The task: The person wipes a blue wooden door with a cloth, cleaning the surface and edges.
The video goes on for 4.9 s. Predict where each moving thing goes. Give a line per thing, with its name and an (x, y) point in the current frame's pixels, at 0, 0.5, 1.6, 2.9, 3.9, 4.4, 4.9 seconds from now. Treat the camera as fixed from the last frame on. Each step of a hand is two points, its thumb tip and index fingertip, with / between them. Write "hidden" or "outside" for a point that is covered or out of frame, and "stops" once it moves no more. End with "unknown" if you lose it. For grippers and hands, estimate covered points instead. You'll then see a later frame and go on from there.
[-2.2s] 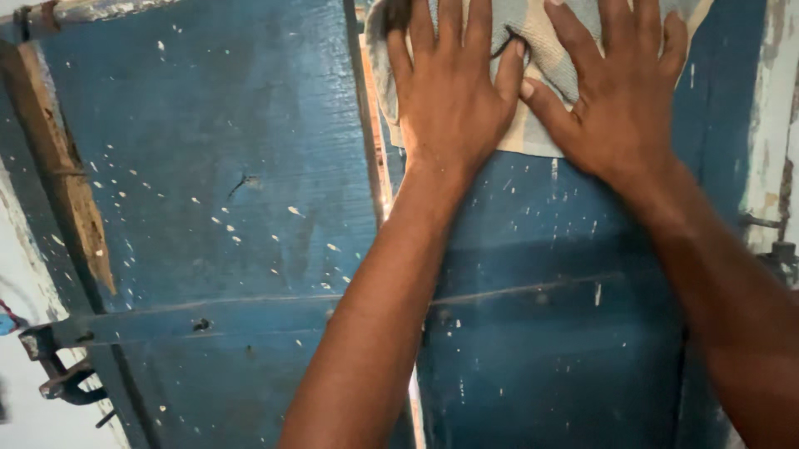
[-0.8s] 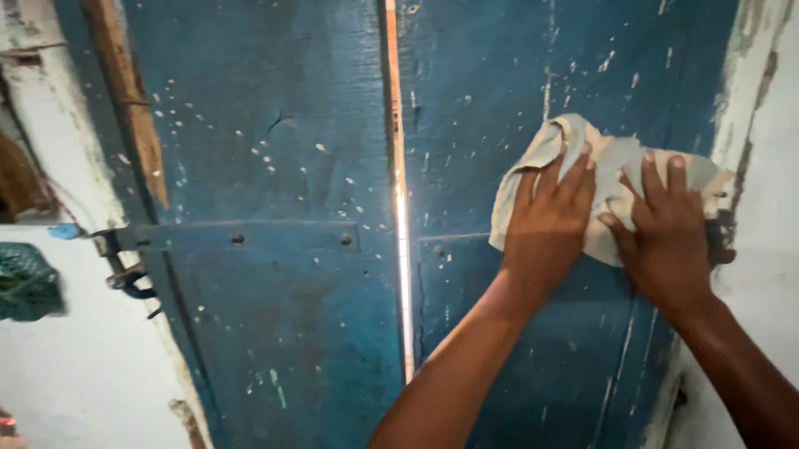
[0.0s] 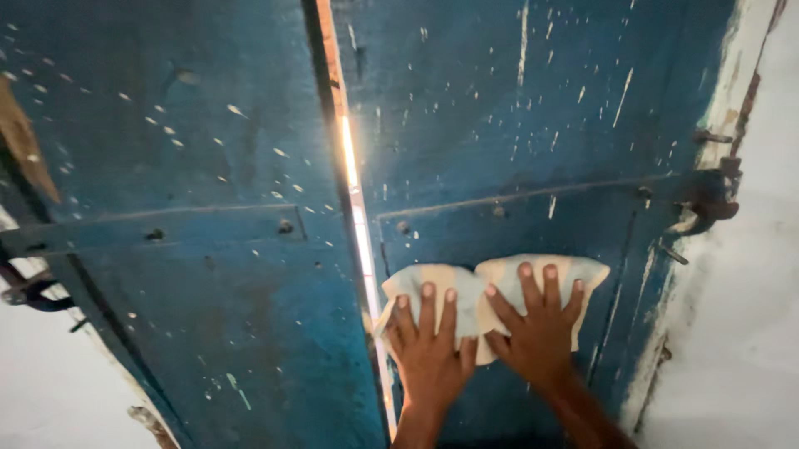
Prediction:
grey and beige striped cloth: (484, 306) (514, 385) (492, 277) (458, 436) (469, 448) (338, 428) (325, 419)
left hand: (470, 336)/(450, 295) (497, 415)/(486, 379) (454, 298)/(444, 262) outside/(420, 424) outside outside outside/(253, 423)
right hand: (488, 327)/(491, 288) (524, 402)/(525, 371) (493, 292)/(512, 254) (477, 444)/(462, 424) outside outside/(345, 428) (341, 439)/(330, 406)

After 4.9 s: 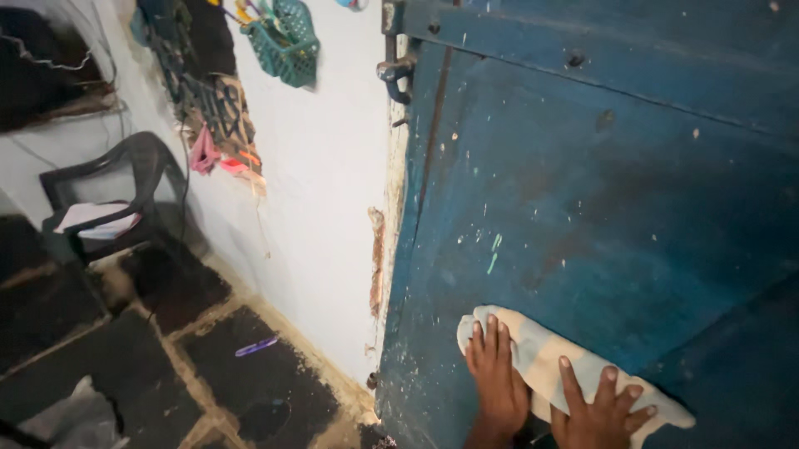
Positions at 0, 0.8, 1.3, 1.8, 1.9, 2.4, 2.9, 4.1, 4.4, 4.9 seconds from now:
grey and beige striped cloth: (559, 372) (512, 357) (454, 321) (441, 295) (448, 296) (528, 342) (701, 424) (537, 287) (501, 261) (497, 193)
left hand: (513, 368)/(501, 326) (487, 349)/(473, 321) (440, 310)/(423, 288) (445, 305)/(424, 281) (451, 306)/(429, 281) (505, 334)/(476, 299) (663, 416)/(655, 376) (498, 279)/(493, 242) (474, 263)/(463, 229) (477, 197)/(441, 164)
right hand: (551, 397)/(561, 362) (503, 364)/(513, 342) (439, 316)/(442, 293) (423, 297)/(418, 272) (440, 302)/(432, 275) (533, 376)/(534, 335) outside/(735, 434) (524, 308)/(551, 277) (481, 274)/(492, 243) (481, 211)/(486, 166)

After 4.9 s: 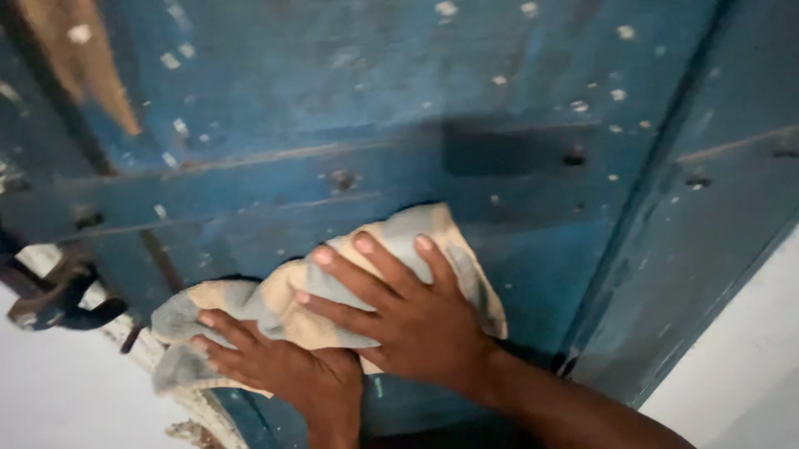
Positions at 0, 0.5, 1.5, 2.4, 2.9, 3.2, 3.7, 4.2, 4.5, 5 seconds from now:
grey and beige striped cloth: (331, 302) (581, 262) (696, 271) (472, 288) (364, 296) (392, 349) (400, 442) (397, 433) (449, 353) (477, 282)
left hand: (308, 322)/(224, 315) (570, 283)/(530, 242) (752, 329)/(755, 305) (436, 325)/(407, 283) (318, 334)/(276, 302) (338, 385)/(306, 356) outside (377, 447)/(341, 429) (415, 370)/(370, 346) (440, 309)/(427, 266)
right hand: (329, 338)/(298, 289) (594, 299)/(605, 247) (627, 298)/(653, 252) (486, 311)/(504, 260) (363, 319)/(360, 271) (354, 378)/(362, 322) outside/(377, 438) outside/(388, 427) (445, 377)/(435, 334) (465, 310)/(490, 261)

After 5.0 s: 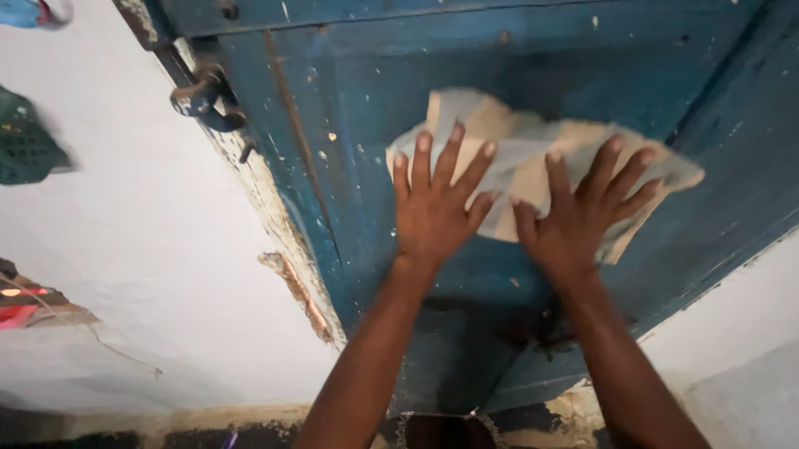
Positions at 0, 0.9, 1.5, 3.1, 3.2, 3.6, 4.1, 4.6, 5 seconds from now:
grey and beige striped cloth: (537, 168) (513, 242) (441, 161) outside outside (375, 107) (379, 229) (389, 272) (391, 298)
left hand: (493, 194)/(490, 146) (478, 252)/(491, 229) (402, 174)/(404, 144) outside (306, 20)/outside (335, 147)/(305, 111) (347, 258)/(325, 231) (358, 292)/(338, 274) (361, 315)/(340, 297)
right hand: (518, 198)/(554, 149) (505, 272)/(532, 249) (454, 187)/(448, 149) unknown

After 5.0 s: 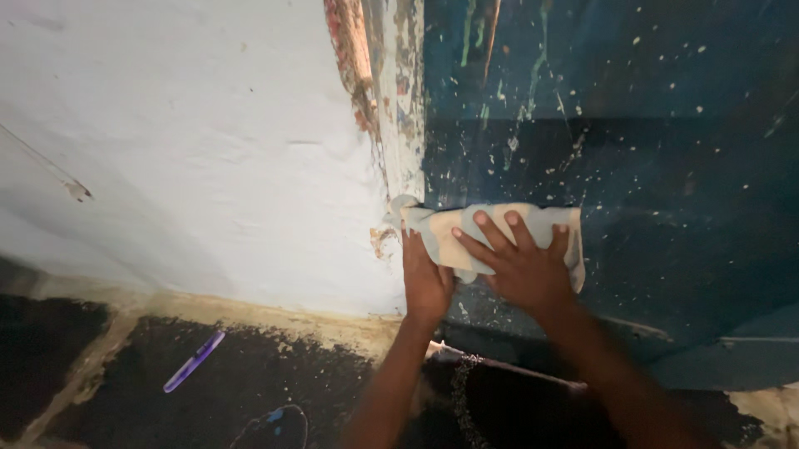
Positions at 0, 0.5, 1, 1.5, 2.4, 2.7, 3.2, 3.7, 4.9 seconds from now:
grey and beige striped cloth: (493, 237) (479, 270) (547, 285) (610, 257) outside outside outside (757, 267) (482, 299)
left hand: (443, 255)/(417, 227) (438, 282)/(423, 257) (521, 305)/(503, 274) (577, 273)/(558, 243) outside outside outside (714, 292)/(747, 274) (457, 313)/(443, 292)
right hand: (482, 273)/(457, 236) (495, 302)/(473, 273) (578, 318)/(570, 283) (619, 286)/(642, 262) outside outside outside (685, 297)/(755, 307) (477, 327)/(463, 297)

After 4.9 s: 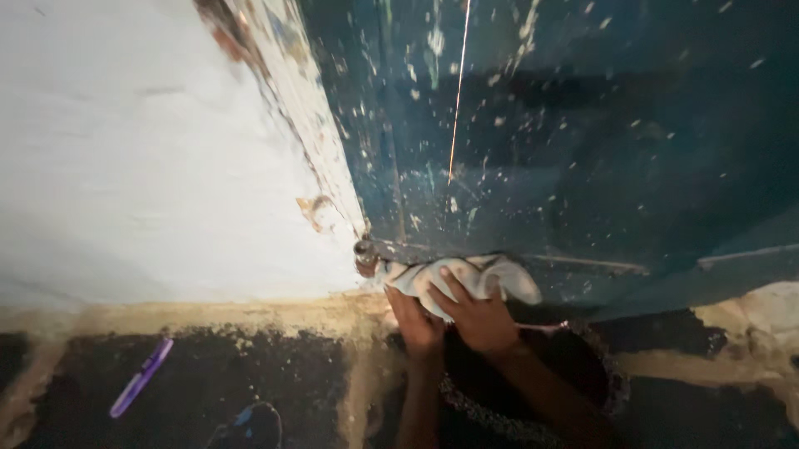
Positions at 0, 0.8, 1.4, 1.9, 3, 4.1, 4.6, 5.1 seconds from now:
grey and beige striped cloth: (456, 282) (477, 318) (450, 305) (449, 314) (433, 317) (624, 287) (596, 280) (608, 288)
left hand: (430, 303)/(409, 282) (470, 346)/(455, 321) (448, 305)/(423, 288) (438, 310)/(397, 297) (400, 318)/(407, 303) (603, 320)/(583, 291) (591, 304)/(561, 287) (615, 304)/(582, 287)
right hand: (456, 314)/(434, 283) (508, 345)/(475, 328) (472, 318)/(444, 304) (481, 339)/(462, 321) (468, 341)/(446, 318) (641, 324)/(661, 290) (630, 316)/(644, 287) (619, 310)/(623, 295)

